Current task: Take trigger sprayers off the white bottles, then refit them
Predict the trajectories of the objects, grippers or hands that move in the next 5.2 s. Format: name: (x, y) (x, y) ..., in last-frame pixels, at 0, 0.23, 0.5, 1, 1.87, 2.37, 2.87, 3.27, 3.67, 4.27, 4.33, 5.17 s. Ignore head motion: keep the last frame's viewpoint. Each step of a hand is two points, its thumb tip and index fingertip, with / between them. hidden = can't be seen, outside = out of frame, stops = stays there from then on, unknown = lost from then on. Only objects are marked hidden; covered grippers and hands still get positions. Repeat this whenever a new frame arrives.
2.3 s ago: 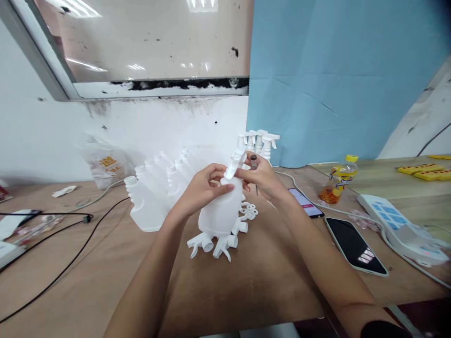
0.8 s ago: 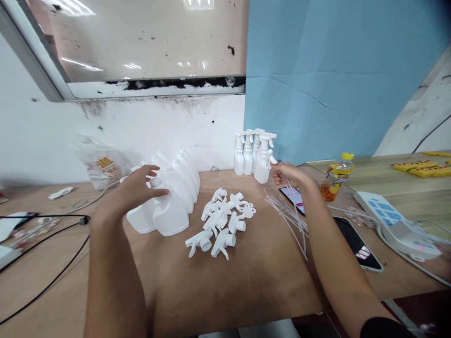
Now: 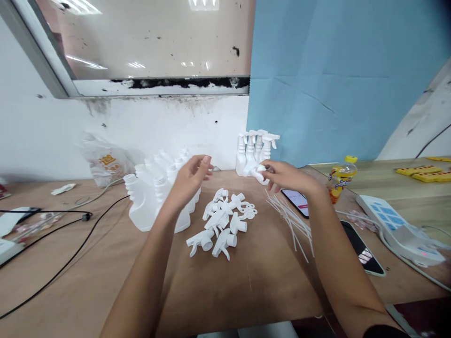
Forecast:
clear-handled screwdriver: (271, 173) (250, 183) (261, 172) (247, 180) (245, 178) (249, 181) (260, 176) (281, 159) (275, 151) (262, 162) (269, 161) hidden
white plastic bottle: (264, 158) (264, 158) (264, 158) (264, 158) (264, 158) (264, 158) (264, 158) (264, 158) (258, 168) (207, 206) (205, 205) (221, 211)
white trigger sprayer: (258, 172) (237, 186) (223, 183) (220, 183) (215, 182) (221, 194) hidden hidden hidden hidden hidden hidden
white trigger sprayer: (271, 139) (271, 139) (271, 139) (271, 139) (271, 139) (271, 139) (271, 139) (271, 139) (254, 138) (222, 140) (222, 139) (238, 144)
left hand: (199, 158)/(202, 161) (225, 176)/(226, 183) (213, 173)/(216, 178) unknown
right hand: (246, 176)/(247, 174) (231, 190)/(225, 187) (243, 154)/(232, 166) (227, 184)/(221, 184) (222, 175)/(222, 179) (231, 186)/(228, 195) (236, 175)/(235, 177) (278, 147)/(268, 149) (282, 134)/(267, 133) (247, 140)/(237, 150) (249, 141)/(243, 152) (231, 157)/(222, 155)

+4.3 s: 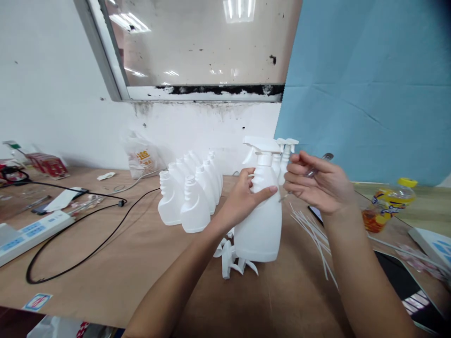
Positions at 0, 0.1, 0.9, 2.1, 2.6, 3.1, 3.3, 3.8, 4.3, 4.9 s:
clear-handled screwdriver: (308, 176) (317, 174) hidden (373, 158) (372, 161) (375, 164) (380, 163) (376, 164) (366, 170) (346, 170)
white plastic bottle: (259, 216) (258, 214) (274, 223) (186, 224) (157, 218) (166, 213) (169, 211) (172, 211) (172, 213) (180, 211)
white trigger sprayer: (261, 147) (261, 146) (282, 153) (395, 115) (379, 125) (381, 127) (384, 126) (376, 128) (349, 151) (334, 155)
thin white dip tube: hidden hidden hidden (308, 169) (314, 176) (318, 179) (321, 185) (324, 186) (342, 203) (325, 200)
left hand: (268, 186)/(251, 170) (268, 185)/(251, 171) (275, 196)/(267, 181) (172, 209)/(176, 187) (147, 202)/(141, 190) unknown
right hand: (290, 150)/(278, 159) (293, 151)/(283, 161) (272, 166)/(259, 162) (374, 128)/(354, 127) (366, 132)/(348, 134) (369, 135)/(355, 135) (369, 136)/(357, 136) (363, 138)/(359, 142) (335, 145)/(337, 160) (317, 153)/(323, 167)

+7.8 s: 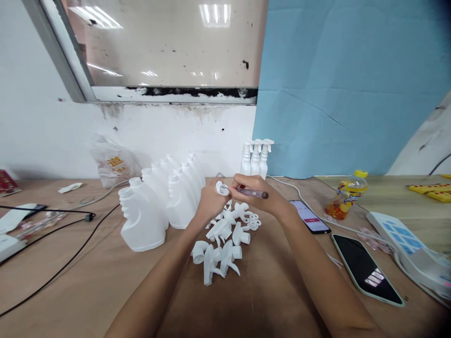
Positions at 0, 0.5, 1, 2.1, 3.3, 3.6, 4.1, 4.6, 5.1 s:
clear-handled screwdriver: (247, 192) (255, 177) (250, 188) (268, 157) (270, 164) (264, 170) (266, 165) (257, 173) (331, 152)
white plastic bottle: (263, 166) (263, 166) (263, 166) (260, 169) (250, 211) (243, 214) (237, 215) (227, 212) (187, 212)
white trigger sprayer: (268, 144) (268, 144) (268, 144) (266, 144) (246, 151) (241, 156) (236, 155) (237, 160) (328, 128)
left hand: (220, 191)/(216, 189) (229, 200)/(222, 194) (225, 207)/(218, 194) unknown
right hand: (222, 190)/(228, 195) (228, 180)/(236, 186) (225, 190)/(223, 201) (257, 146)/(247, 152) (237, 158)/(241, 165) (228, 165)/(230, 165) (233, 164)/(231, 156) (228, 168)/(227, 164) (303, 131)/(294, 131)

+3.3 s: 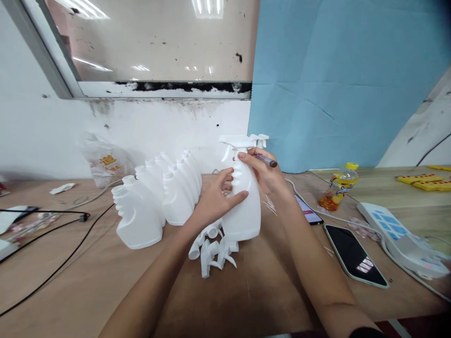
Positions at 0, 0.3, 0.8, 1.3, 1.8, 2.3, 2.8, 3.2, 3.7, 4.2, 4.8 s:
clear-handled screwdriver: (262, 158) (256, 164) (258, 159) (249, 167) (320, 144) (290, 154) (284, 166) (280, 173) (247, 180) (258, 169) (248, 177)
white plastic bottle: (242, 204) (235, 207) (229, 208) (219, 205) (181, 207) (174, 213) (175, 213) (171, 211) stops
white trigger sprayer: (237, 145) (231, 150) (227, 149) (227, 153) (317, 120) (279, 141) (272, 161) (268, 174) (227, 183) (217, 180) (219, 182)
thin white dip tube: hidden hidden hidden hidden (263, 171) (282, 197) hidden hidden hidden hidden hidden
left hand: (235, 193)/(225, 170) (234, 188)/(225, 187) (228, 187)/(224, 179) (220, 191)/(217, 183) (179, 193)/(169, 186) (160, 200)/(153, 192) (166, 195)/(156, 179) (168, 177)/(159, 166) (221, 189)/(213, 170) (226, 183)/(213, 186) (225, 187)/(217, 188)
right hand: (230, 153)/(234, 159) (221, 160)/(223, 160) (225, 158)/(224, 151) (221, 162)/(220, 159) (293, 124)/(285, 125) (266, 143)/(267, 155) unknown

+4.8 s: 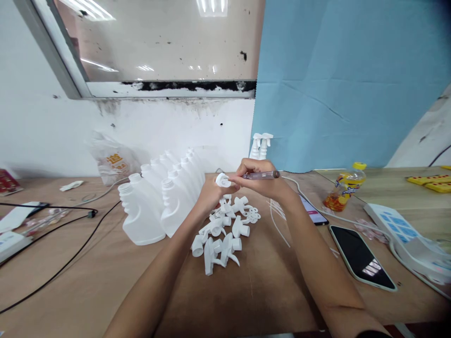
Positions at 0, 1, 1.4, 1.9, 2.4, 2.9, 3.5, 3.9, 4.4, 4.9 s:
left hand: (228, 185)/(220, 187) (225, 188)/(219, 186) (222, 188)/(212, 185) (227, 191)/(219, 186) (219, 190)/(213, 185) (224, 194)/(217, 187) stops
right hand: (220, 178)/(230, 182) (224, 166)/(236, 173) (225, 168)/(237, 179) (227, 168)/(237, 175) (221, 176)/(236, 185) (224, 166)/(240, 175) (223, 164)/(237, 174) (222, 166)/(237, 175) (224, 165)/(238, 175) (220, 169)/(236, 177)

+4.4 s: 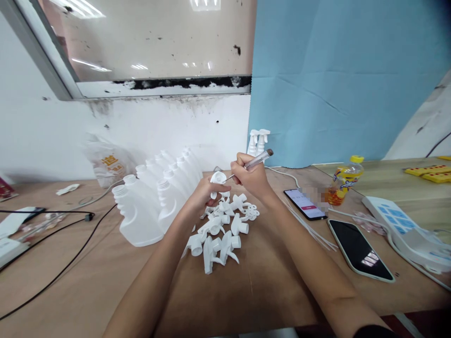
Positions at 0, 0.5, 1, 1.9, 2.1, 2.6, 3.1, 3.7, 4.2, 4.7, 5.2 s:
clear-handled screwdriver: (250, 165) (246, 168) (249, 166) (241, 175) (243, 174) (251, 183) (272, 141) (258, 147) (254, 157) (262, 156) (282, 179)
white plastic bottle: (260, 149) (260, 149) (260, 149) (260, 149) (260, 149) (260, 149) (255, 160) (211, 215) hidden hidden hidden
white trigger sprayer: (218, 179) (220, 179) (217, 179) (216, 177) (224, 191) (227, 211) hidden hidden hidden hidden hidden
white trigger sprayer: (264, 134) (264, 134) (264, 134) (264, 134) (264, 134) (264, 134) (261, 133) (214, 138) (230, 144) (236, 135) (273, 148)
left hand: (220, 188)/(214, 183) (220, 189)/(212, 185) (218, 191)/(214, 185) (216, 186)/(214, 184) (222, 201)/(220, 198) (220, 232)/(214, 207) (224, 220)/(218, 208) (228, 179)/(213, 159) (231, 181)/(220, 171) (224, 182)/(229, 177) (183, 226)/(211, 237)
right hand: (219, 163)/(234, 172) (216, 167)/(232, 175) (218, 163)/(232, 172) (210, 171)/(216, 186) (218, 179)/(223, 192) (230, 196)/(234, 199) (257, 133)/(247, 141) (264, 117)/(223, 132) (218, 154)/(224, 156) (223, 158)/(218, 156) (244, 164)/(228, 167)

